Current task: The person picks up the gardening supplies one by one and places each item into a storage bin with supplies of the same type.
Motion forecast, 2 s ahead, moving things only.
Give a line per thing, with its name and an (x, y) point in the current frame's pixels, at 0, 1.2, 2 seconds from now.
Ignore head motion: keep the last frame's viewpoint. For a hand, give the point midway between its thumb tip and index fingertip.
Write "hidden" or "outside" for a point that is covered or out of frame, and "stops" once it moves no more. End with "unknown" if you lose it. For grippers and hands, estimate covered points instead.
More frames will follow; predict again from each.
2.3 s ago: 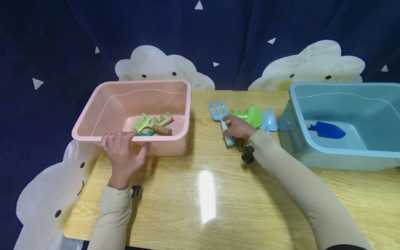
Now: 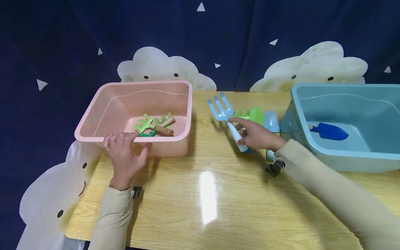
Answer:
light blue garden fork: (229, 123) (225, 114) (181, 94)
right hand: (235, 131) (235, 124) (200, 102)

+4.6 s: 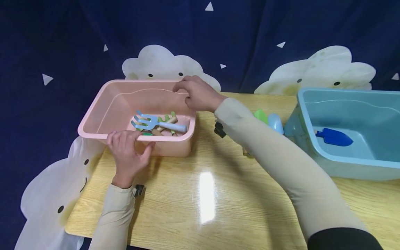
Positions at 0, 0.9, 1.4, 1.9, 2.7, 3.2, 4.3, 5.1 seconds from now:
green rake with wooden handle: (249, 129) (249, 129) (249, 129) (249, 129) (247, 131) (247, 131) (244, 132) (242, 132)
right hand: (184, 95) (220, 108) (237, 117) (246, 124) (246, 131) (245, 134) (244, 137) (242, 137)

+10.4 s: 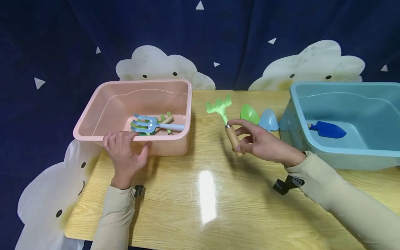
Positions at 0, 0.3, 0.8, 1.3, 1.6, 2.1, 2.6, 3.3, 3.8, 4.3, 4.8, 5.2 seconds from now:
green rake with wooden handle: (226, 124) (221, 124) (212, 123) (205, 111) (198, 108) (178, 102) (160, 92) (142, 94) (151, 133) stops
right hand: (235, 135) (230, 137) (222, 137) (217, 125) (211, 120) (192, 112) (175, 102) (158, 102) (154, 99) (178, 89) (211, 105) (221, 116)

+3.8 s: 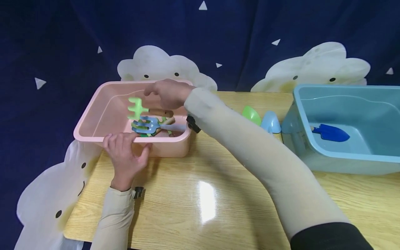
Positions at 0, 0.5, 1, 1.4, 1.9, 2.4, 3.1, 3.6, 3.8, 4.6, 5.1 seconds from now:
left hand: (144, 139) (144, 139) (145, 139) (144, 139) (145, 139) (146, 139) (193, 110) (230, 102) (240, 103) (269, 111) (287, 123)
right hand: (156, 100) (180, 90) (213, 106) (223, 118) (232, 126) (239, 126) (269, 113) (287, 111) (299, 112) (366, 123) (391, 140)

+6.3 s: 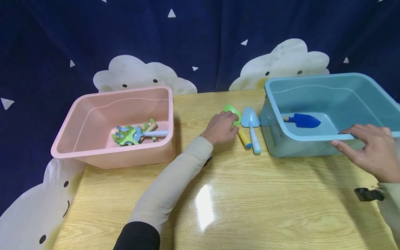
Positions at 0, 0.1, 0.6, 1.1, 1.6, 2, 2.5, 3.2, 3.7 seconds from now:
green trowel with yellow handle: (238, 126) (238, 127) (239, 126) (238, 125) (235, 125) (233, 124) stops
left hand: (239, 124) (238, 126) (234, 130) (242, 136) (237, 134) (235, 133) stops

